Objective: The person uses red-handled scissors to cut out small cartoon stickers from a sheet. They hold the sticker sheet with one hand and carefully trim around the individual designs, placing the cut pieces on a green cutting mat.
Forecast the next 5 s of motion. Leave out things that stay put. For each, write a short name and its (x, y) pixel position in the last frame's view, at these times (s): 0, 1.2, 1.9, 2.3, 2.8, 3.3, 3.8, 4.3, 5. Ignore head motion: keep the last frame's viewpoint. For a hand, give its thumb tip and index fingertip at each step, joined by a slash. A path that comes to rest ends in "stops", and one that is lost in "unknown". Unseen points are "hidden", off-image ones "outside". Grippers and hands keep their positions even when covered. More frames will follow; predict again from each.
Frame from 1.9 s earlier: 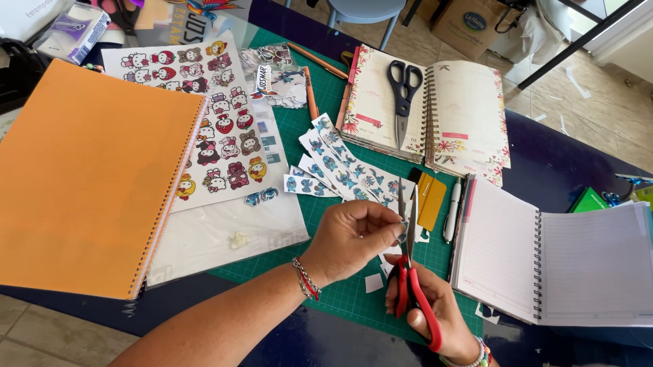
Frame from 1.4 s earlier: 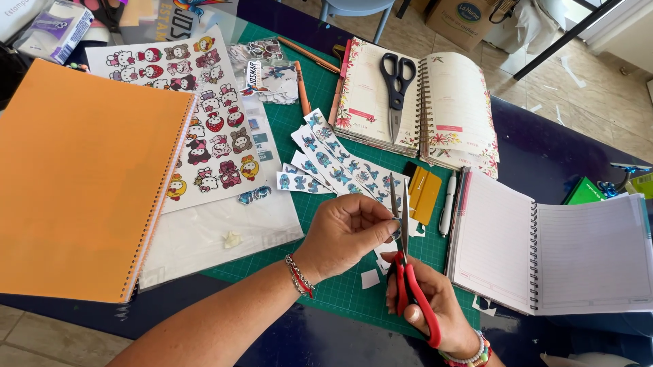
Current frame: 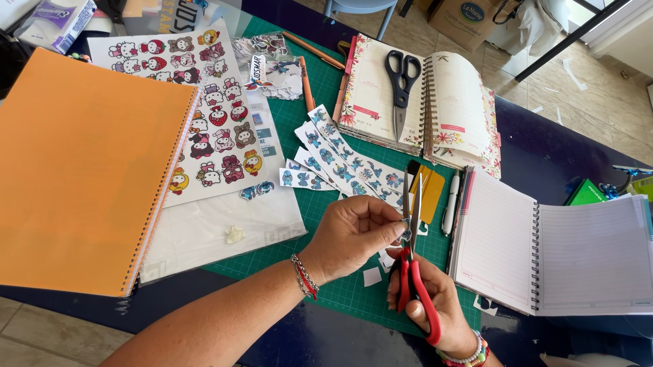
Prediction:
red-handled scissors: (410, 248) (426, 238) (422, 231) (422, 224) (445, 222) (436, 231) (418, 245) (414, 258) (415, 254)
small trimmed blue cartoon sticker: (405, 232) (383, 202) (281, 135) hidden hidden hidden hidden hidden hidden
blue cartoon sticker on a white paper square: hidden (355, 235) (355, 235) (355, 235) (361, 237) (376, 224) (397, 206) (405, 212) (409, 223)
left hand: (403, 229)/(401, 223) (380, 195)/(385, 187) (271, 121)/(282, 138) (256, 133)/(279, 140) (363, 250)/(355, 220) (370, 207)/(366, 215) (397, 211)/(401, 202) (400, 217)/(400, 199) (407, 231)/(403, 215)
right hand: (412, 303)/(390, 249) (424, 287)/(407, 241) (411, 265)/(408, 233) (408, 256)/(406, 230) (432, 252)/(426, 225) (430, 266)/(414, 229) (424, 296)/(393, 244) (422, 315)/(390, 249) (419, 312)/(395, 248)

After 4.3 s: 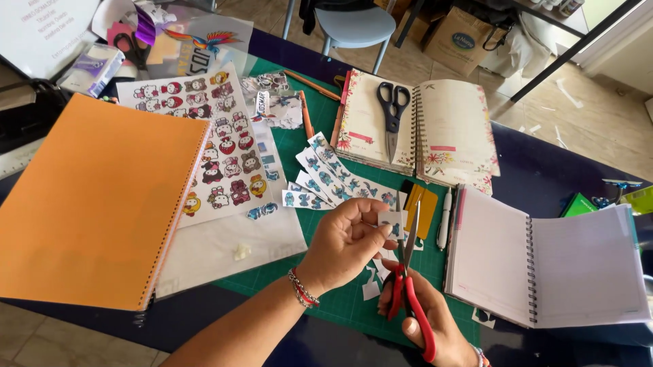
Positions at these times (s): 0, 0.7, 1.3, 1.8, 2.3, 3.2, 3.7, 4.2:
blue cartoon sticker on a white paper square: (391, 225) (396, 235) (396, 236) (397, 235) (397, 234) (395, 231) (399, 239) (399, 238)
left hand: (387, 230)/(388, 214) (394, 243)/(391, 229) (396, 245)/(389, 231) (397, 244)/(389, 231) (397, 243)/(390, 228) (391, 236)/(389, 220) (396, 242)/(393, 229) (397, 242)/(391, 229)

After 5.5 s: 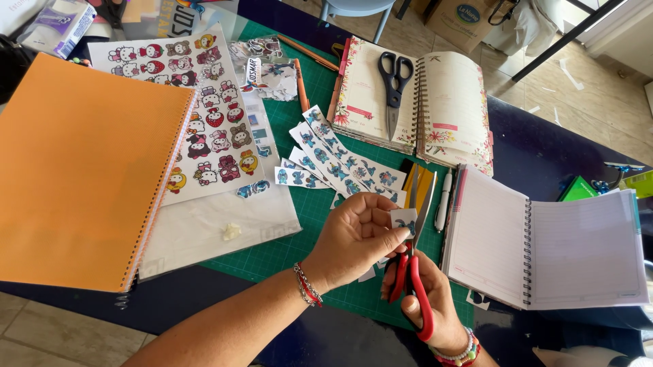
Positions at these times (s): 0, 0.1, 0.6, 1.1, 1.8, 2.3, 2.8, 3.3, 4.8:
red-handled scissors: (410, 247) (410, 246) (408, 246) (406, 250) (406, 250) (402, 253) (400, 253) (399, 253) (410, 251)
blue cartoon sticker on a white paper square: (404, 223) (403, 223) (403, 222) (400, 217) (399, 216) (397, 215) (397, 216) (392, 213) (407, 226)
left hand: (403, 235)/(397, 214) (403, 236)/(397, 214) (398, 230)/(392, 211) (393, 222)/(387, 205) (396, 225)/(390, 206) (392, 217)/(385, 208) (396, 224)/(391, 214) (395, 222)/(392, 214) (399, 231)/(393, 226)

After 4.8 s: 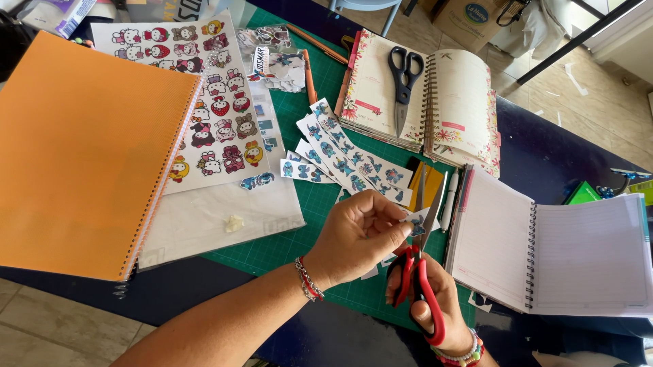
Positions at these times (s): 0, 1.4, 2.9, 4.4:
blue cartoon sticker on a white paper square: (416, 224) (413, 219) (412, 221) (407, 212)
left hand: (408, 229)/(402, 224) (404, 221)/(401, 215) (408, 229)/(403, 217) (401, 219)/(398, 204)

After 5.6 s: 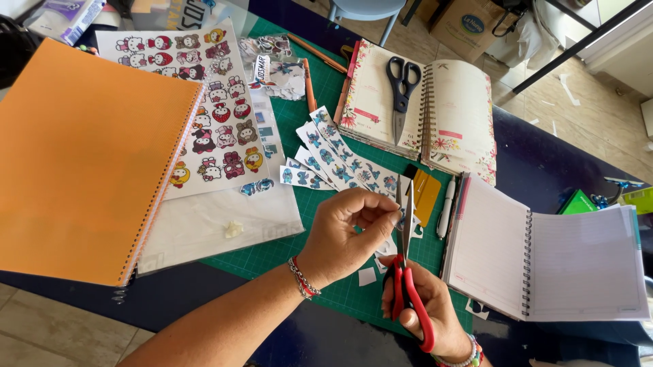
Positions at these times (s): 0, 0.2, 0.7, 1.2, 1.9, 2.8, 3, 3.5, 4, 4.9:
red-handled scissors: (402, 259) (403, 257) (405, 257) (410, 256) (414, 255) (412, 255) (411, 255) (411, 257) stops
blue cartoon sticker on a white paper square: (402, 219) (402, 224) (405, 223) (409, 224) (411, 226) (406, 224) (408, 225) (409, 236) (413, 237) (419, 244)
left hand: (396, 217)/(397, 214) (399, 223)/(399, 219) (400, 224)/(399, 221) (403, 228)/(408, 219) (407, 238)/(407, 226) (400, 226)/(407, 211) (399, 222)/(402, 215) (406, 234)/(405, 229) (407, 236)/(405, 231) (412, 246)/(405, 243)
right hand: (407, 314)/(380, 258) (410, 313)/(381, 254) (412, 311)/(381, 256) (418, 312)/(385, 254) (418, 308)/(391, 261) (416, 311)/(389, 254) (413, 311)/(387, 255) (419, 315)/(388, 258) (421, 315)/(391, 255) (419, 315)/(392, 271)

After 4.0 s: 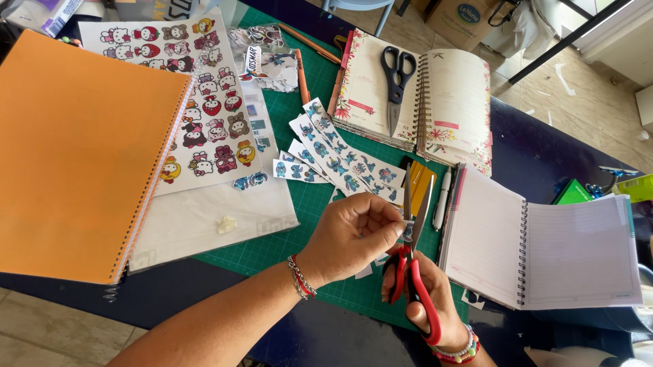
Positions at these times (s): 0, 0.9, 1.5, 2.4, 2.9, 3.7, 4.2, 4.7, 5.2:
blue cartoon sticker on a white paper square: (407, 230) (414, 237) (416, 239) (416, 234) (407, 227) (406, 233) (405, 231) (400, 217) (399, 214)
left hand: (401, 230)/(399, 225) (407, 240)/(399, 237) (409, 243)/(404, 244) (408, 239)/(400, 239) (402, 225)/(397, 223) (401, 229)/(395, 225) (400, 227)/(395, 221) (404, 232)/(395, 208) (397, 222)/(393, 206)
right hand: (416, 308)/(385, 249) (413, 308)/(387, 265) (408, 308)/(387, 270) (415, 308)/(390, 266) (413, 305)/(391, 251) (413, 304)/(386, 261) (415, 303)/(385, 250) stops

